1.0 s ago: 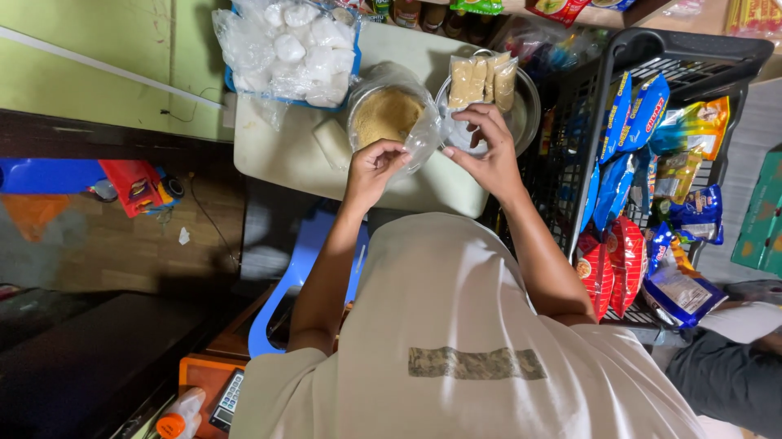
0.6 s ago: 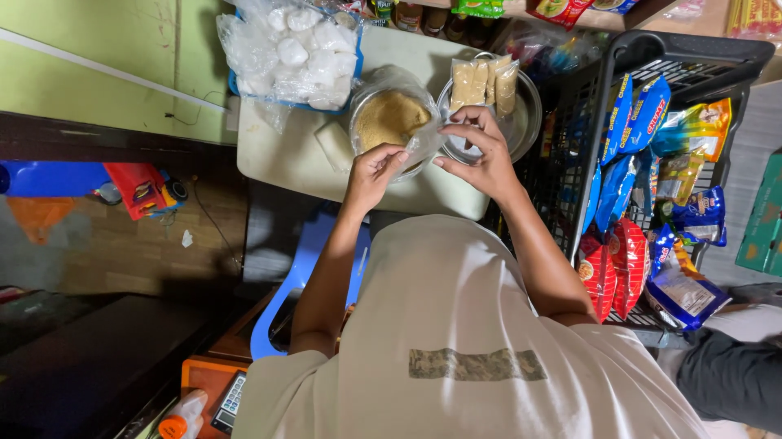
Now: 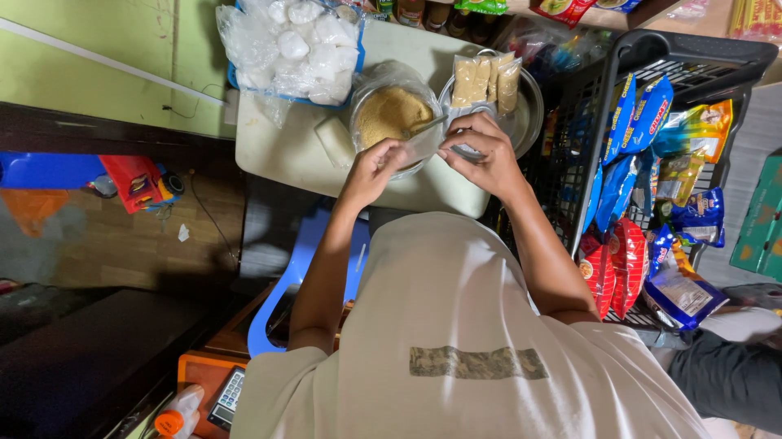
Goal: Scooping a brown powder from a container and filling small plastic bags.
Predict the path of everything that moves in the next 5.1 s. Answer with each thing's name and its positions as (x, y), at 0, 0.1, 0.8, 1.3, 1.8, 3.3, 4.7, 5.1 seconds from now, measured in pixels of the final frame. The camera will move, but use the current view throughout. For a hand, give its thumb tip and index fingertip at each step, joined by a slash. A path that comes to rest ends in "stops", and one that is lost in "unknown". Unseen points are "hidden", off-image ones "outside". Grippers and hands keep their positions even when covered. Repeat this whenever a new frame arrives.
small clear plastic bag: (422, 144) (417, 147) (417, 150) (422, 146) (399, 141) (366, 119) (392, 141) (373, 148)
left hand: (404, 155)/(408, 148) (418, 175)/(412, 139) (403, 171)/(399, 168) (386, 178)/(384, 174) (349, 162)/(351, 160) (335, 113)/(324, 108) (399, 147)/(386, 131) (382, 150)/(370, 136)
right hand: (443, 154)/(445, 146) (441, 156)/(442, 147) (445, 141)/(448, 142) (466, 130)/(467, 125) (456, 121)/(455, 124) (413, 127)/(408, 128) (395, 149)/(396, 131) (447, 116)/(453, 105)

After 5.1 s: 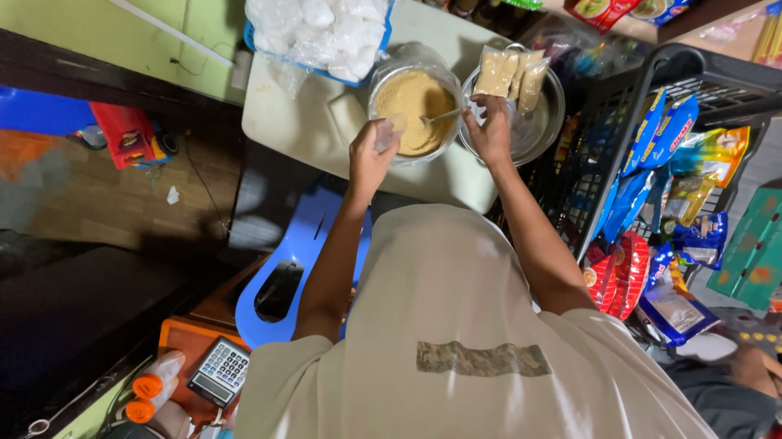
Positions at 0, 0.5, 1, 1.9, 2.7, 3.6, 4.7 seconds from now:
small clear plastic bag: (387, 134) (380, 141) (375, 142) (394, 131) (397, 128) (397, 135) (405, 134)
metal spoon: (445, 115) (435, 117) (443, 85) (451, 103) (436, 106) (450, 120) (439, 116)
left hand: (397, 138)/(386, 122) (391, 146)/(380, 131) (388, 143)/(375, 128) (399, 137)/(392, 120) (407, 133)/(396, 122) (407, 138)/(395, 126) (413, 141)/(400, 123)
right hand: (464, 111)/(471, 101) (444, 115)/(442, 112) (456, 83)/(452, 80) (485, 88)/(475, 96) (459, 108)/(452, 107) (466, 109)/(460, 113) (458, 101)/(450, 109)

